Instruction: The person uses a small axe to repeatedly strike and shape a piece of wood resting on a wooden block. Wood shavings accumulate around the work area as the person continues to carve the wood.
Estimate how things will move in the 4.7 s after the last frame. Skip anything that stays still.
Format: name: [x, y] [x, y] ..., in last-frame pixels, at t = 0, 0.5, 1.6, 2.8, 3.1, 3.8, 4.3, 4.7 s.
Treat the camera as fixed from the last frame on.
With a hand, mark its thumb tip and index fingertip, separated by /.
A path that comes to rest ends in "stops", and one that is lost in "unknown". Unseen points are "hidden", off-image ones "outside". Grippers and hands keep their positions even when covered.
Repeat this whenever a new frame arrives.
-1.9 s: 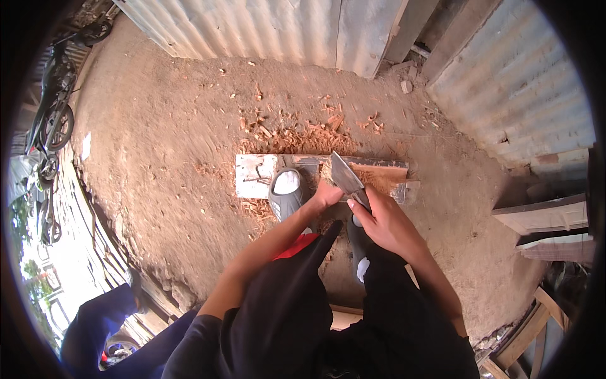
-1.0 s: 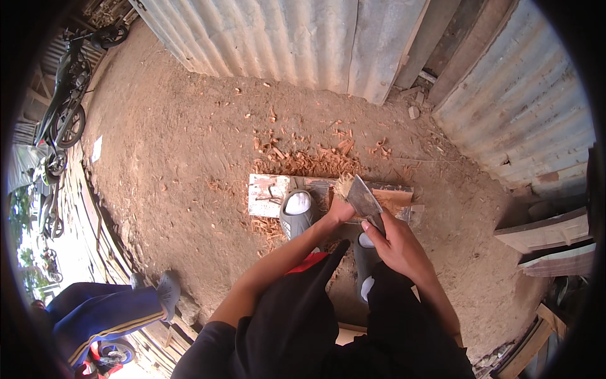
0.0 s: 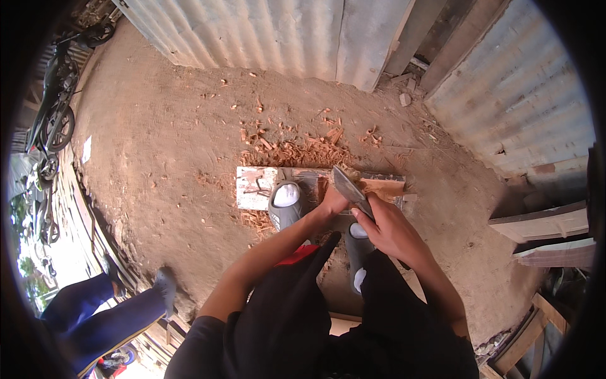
small axe: [352, 190] [363, 179] [371, 189] [366, 188] [369, 177] [389, 175] [388, 191] [391, 180]
chisel with frayed wooden handle: [345, 176] [334, 175] [331, 202] [342, 177] [346, 185] [339, 184] [342, 176] [347, 172]
left hand: [363, 185]/[361, 184] [354, 180]/[354, 175] [349, 203]/[350, 190] [366, 180]/[362, 180] [369, 187]/[370, 177] [358, 186]/[356, 180] [359, 177]/[359, 173] [364, 177]/[365, 171]
right hand: [359, 212]/[365, 201] [367, 199]/[372, 192] [376, 209]/[378, 203] [375, 205]/[381, 199] [375, 196]/[382, 191] [389, 197]/[396, 201] [390, 212]/[394, 213] [395, 201]/[398, 202]

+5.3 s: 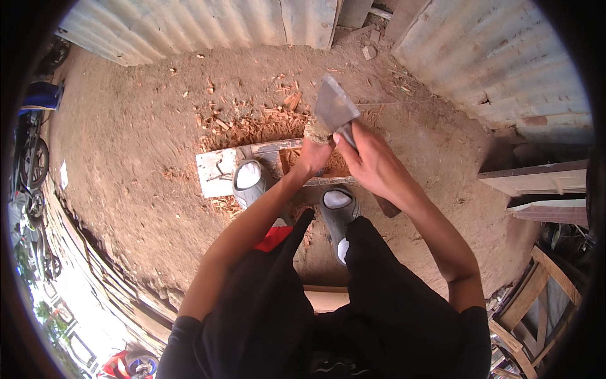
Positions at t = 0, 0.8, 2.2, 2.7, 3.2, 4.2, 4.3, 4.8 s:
small axe: [338, 111] [343, 151] [393, 192] [370, 200] [346, 203] [356, 196] [357, 197] [350, 182]
chisel with frayed wooden handle: [317, 134] [317, 151] [344, 208] [331, 177] [325, 169] [326, 165] [326, 162] [329, 176]
left hand: [338, 138]/[341, 126] [344, 158]/[344, 148] [341, 210]/[352, 198] [340, 188]/[342, 174] [339, 177]/[340, 165] [344, 169]/[347, 160] [343, 171]/[346, 162] [346, 187]/[352, 170]
right hand: [340, 142]/[355, 146] [348, 176]/[360, 173] [382, 202]/[385, 194] [357, 214]/[357, 197] [342, 218]/[343, 198] [350, 214]/[350, 200] [349, 213]/[350, 198] [346, 199]/[349, 184]

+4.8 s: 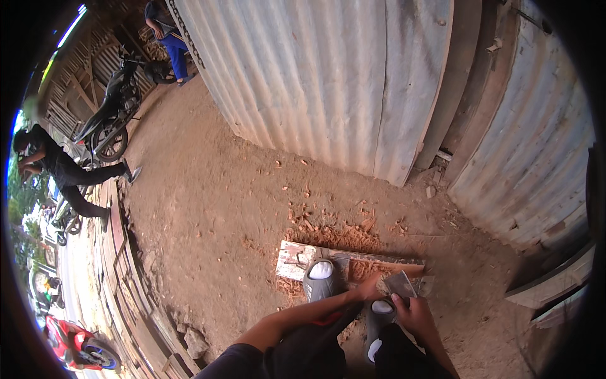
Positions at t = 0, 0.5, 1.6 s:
small axe: [400, 287] [398, 288] [395, 271]
chisel with frayed wooden handle: [383, 284] [386, 284] [344, 277]
left hand: [393, 295]/[400, 283] [397, 297]/[406, 285] [332, 284]/[353, 273]
right hand: [394, 298]/[398, 289] [393, 299]/[397, 290] [398, 284]/[409, 273]

